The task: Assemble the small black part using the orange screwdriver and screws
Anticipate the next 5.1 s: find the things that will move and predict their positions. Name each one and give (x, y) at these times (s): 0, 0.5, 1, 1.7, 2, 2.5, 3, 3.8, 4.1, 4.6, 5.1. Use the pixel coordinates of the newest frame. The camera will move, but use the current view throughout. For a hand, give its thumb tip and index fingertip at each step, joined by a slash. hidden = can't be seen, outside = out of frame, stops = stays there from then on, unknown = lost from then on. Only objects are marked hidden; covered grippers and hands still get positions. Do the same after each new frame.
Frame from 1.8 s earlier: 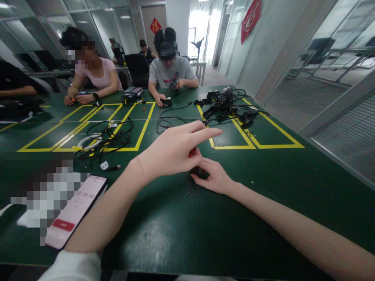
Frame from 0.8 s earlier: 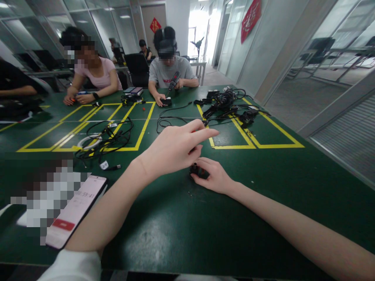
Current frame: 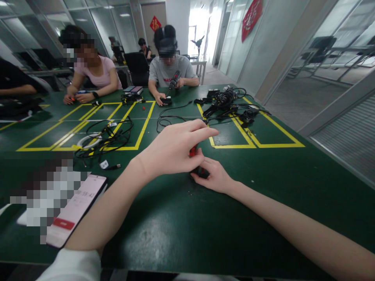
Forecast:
orange-handled screwdriver: (193, 151) (192, 148) (192, 149) (193, 149) (192, 149) (193, 149) (193, 150) (193, 148) (195, 145) (190, 141) (190, 145)
left hand: (197, 147)/(216, 136) (195, 143)/(212, 133) (193, 144)/(212, 134) (199, 146)/(213, 134) (196, 145)/(213, 132) (196, 144)/(213, 136) (195, 146)/(214, 135) (199, 143)/(216, 130) (208, 141)/(222, 134) (195, 121)/(202, 138) (192, 127)/(199, 139)

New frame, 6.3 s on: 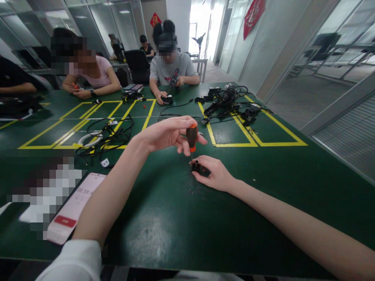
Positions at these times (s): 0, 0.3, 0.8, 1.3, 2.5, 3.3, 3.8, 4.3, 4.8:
orange-handled screwdriver: (192, 144) (192, 145) (190, 145) (184, 146) (191, 148) hidden hidden hidden (192, 153)
left hand: (196, 123)/(196, 132) (199, 128)/(200, 136) (203, 121)/(198, 138) (210, 138)/(197, 143) (197, 141)/(218, 130) (198, 143)/(224, 126) (199, 145)/(221, 133) (198, 147)/(224, 130) (198, 146)/(225, 127)

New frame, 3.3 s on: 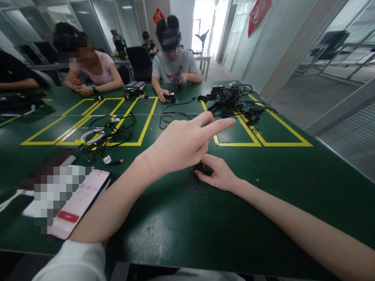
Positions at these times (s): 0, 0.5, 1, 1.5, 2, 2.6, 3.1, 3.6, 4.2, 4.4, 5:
orange-handled screwdriver: hidden hidden hidden (197, 151) (195, 152) (197, 149) (176, 139) (181, 171) (182, 177) stops
small black plastic part: (203, 168) (204, 169) (205, 170) (206, 170) (205, 169) (205, 170) (201, 166) (205, 165) (217, 176) (218, 175) (214, 173)
bolt with round knob head: hidden hidden hidden hidden hidden hidden hidden (207, 179) (224, 181) (226, 179) (225, 170)
left hand: (203, 141)/(229, 124) (203, 144)/(226, 132) (202, 145)/(229, 128) (202, 144)/(231, 125) (202, 143)/(226, 128) (202, 142)/(225, 125) (190, 119)/(192, 122) (193, 170)/(202, 157) (208, 176)/(212, 172) (210, 176)/(215, 172) (202, 157)/(204, 158)
right hand: (197, 170)/(196, 169) (196, 170)/(197, 169) (197, 170)/(197, 169) (197, 170)/(198, 170) (197, 171)/(198, 169) (196, 172)/(197, 169) (196, 175)/(200, 166) (204, 178)/(207, 170) (212, 169)/(211, 176) (213, 169)/(216, 176) (214, 175)/(212, 167)

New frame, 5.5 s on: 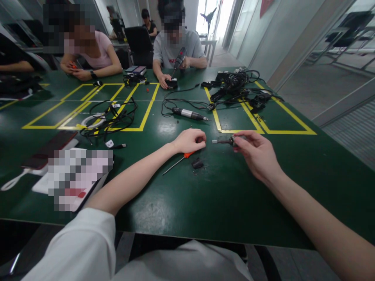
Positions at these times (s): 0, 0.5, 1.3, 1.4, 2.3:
bolt with round knob head: (227, 141) (221, 144) (210, 153) (210, 153) hidden
right hand: (231, 139)/(234, 136) (214, 155)/(231, 151) (207, 163)/(211, 148) (207, 162)/(210, 147) (340, 162)/(363, 150)

